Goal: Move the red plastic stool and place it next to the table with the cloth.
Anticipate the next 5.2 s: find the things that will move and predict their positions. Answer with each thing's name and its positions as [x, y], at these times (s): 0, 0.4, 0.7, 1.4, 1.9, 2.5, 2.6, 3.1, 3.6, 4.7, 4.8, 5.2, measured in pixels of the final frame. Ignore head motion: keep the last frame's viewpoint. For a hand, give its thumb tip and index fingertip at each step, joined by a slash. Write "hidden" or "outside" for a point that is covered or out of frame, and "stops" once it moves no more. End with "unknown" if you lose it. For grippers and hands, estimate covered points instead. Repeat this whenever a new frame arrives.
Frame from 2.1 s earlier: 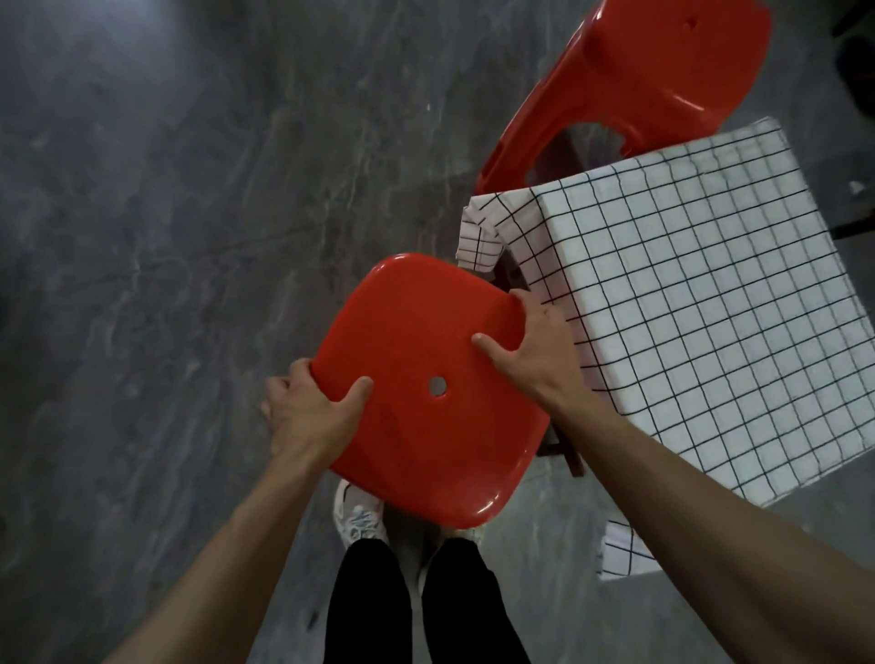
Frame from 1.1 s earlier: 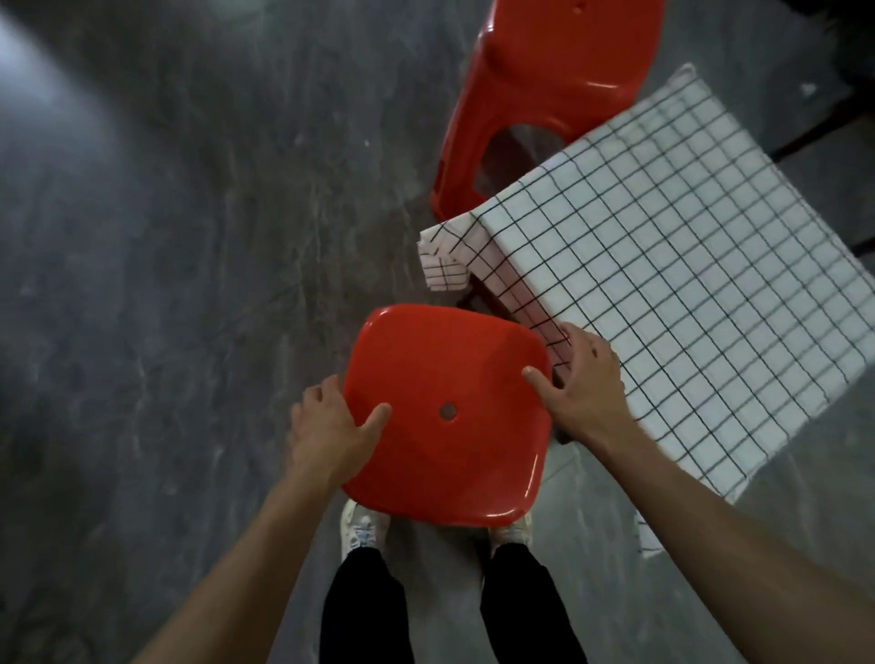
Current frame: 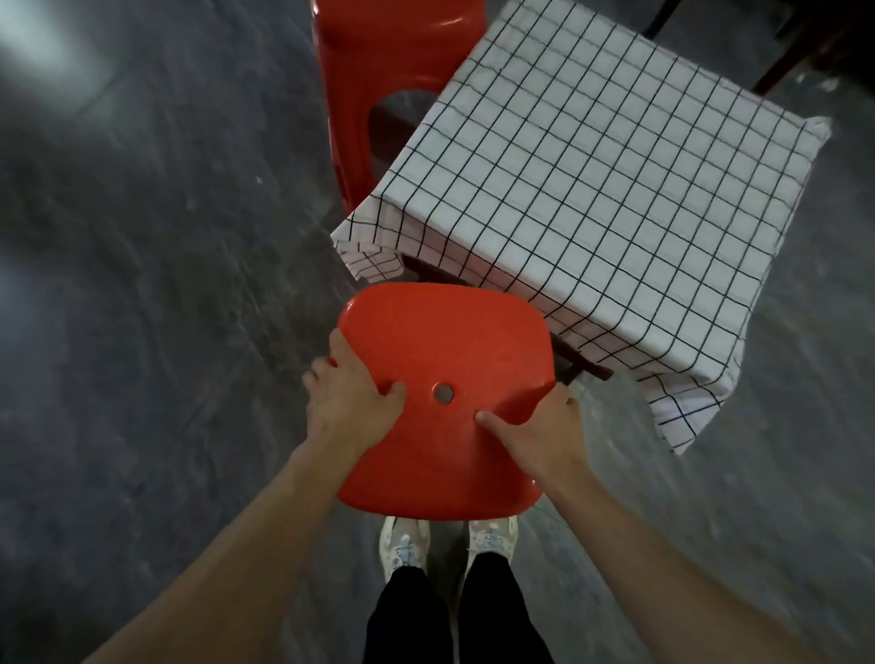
red plastic stool: [443, 396] [463, 400] [470, 404] [471, 399] [454, 436] [427, 482] [422, 490] [425, 491] [433, 486] [428, 505] stops
left hand: [400, 381]/[334, 327] [430, 366]/[397, 292] [435, 373]/[416, 294] [454, 413]/[404, 311] [421, 468]/[376, 357] [372, 556]/[330, 438] [366, 563]/[326, 447] [358, 563]/[322, 455] [357, 546]/[334, 451] [351, 567]/[329, 459] [350, 569]/[327, 457] outside/[344, 502]
right hand: [475, 413]/[543, 390] [491, 432]/[558, 435] [496, 441]/[575, 428] [474, 423]/[588, 425] [446, 479]/[572, 481] [407, 568]/[539, 558] [400, 575]/[531, 563] [407, 593]/[515, 573] [423, 587]/[523, 571] [433, 599]/[528, 579] [436, 603]/[532, 578] outside/[610, 656]

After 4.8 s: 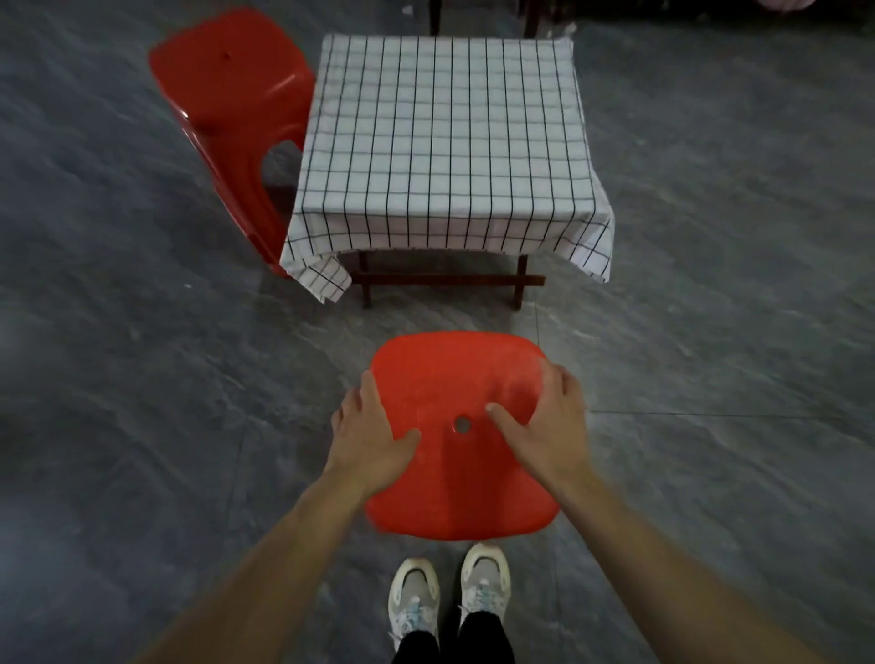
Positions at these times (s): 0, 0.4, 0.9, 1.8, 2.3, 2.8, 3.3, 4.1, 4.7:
left hand: [419, 426]/[361, 367] [451, 340]/[378, 257] [248, 64]/outside unknown
right hand: [488, 405]/[541, 359] [522, 318]/[557, 262] outside unknown

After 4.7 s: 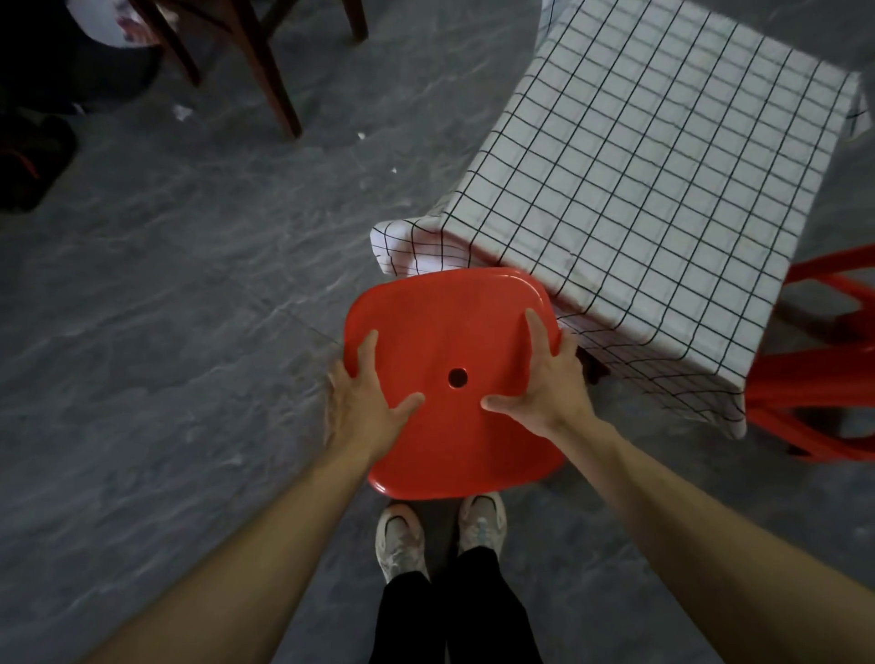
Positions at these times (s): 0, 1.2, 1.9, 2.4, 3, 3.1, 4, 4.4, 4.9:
red plastic stool: [458, 381] [484, 430] [504, 453] [518, 454] [515, 448] [514, 450] [484, 516] [467, 510] [466, 508]
left hand: [424, 392]/[369, 328] [457, 432]/[433, 340] [475, 457]/[457, 365] [483, 454]/[479, 371] [495, 471]/[479, 372] [493, 476]/[475, 376] [452, 554]/[441, 445] [435, 548]/[421, 441] [435, 531]/[424, 435]
right hand: [479, 403]/[533, 308] [510, 468]/[599, 413] [530, 496]/[621, 448] [544, 495]/[635, 458] [537, 505]/[640, 446] [536, 509]/[637, 450] [496, 591]/[606, 535] [480, 582]/[590, 529] [484, 567]/[578, 516]

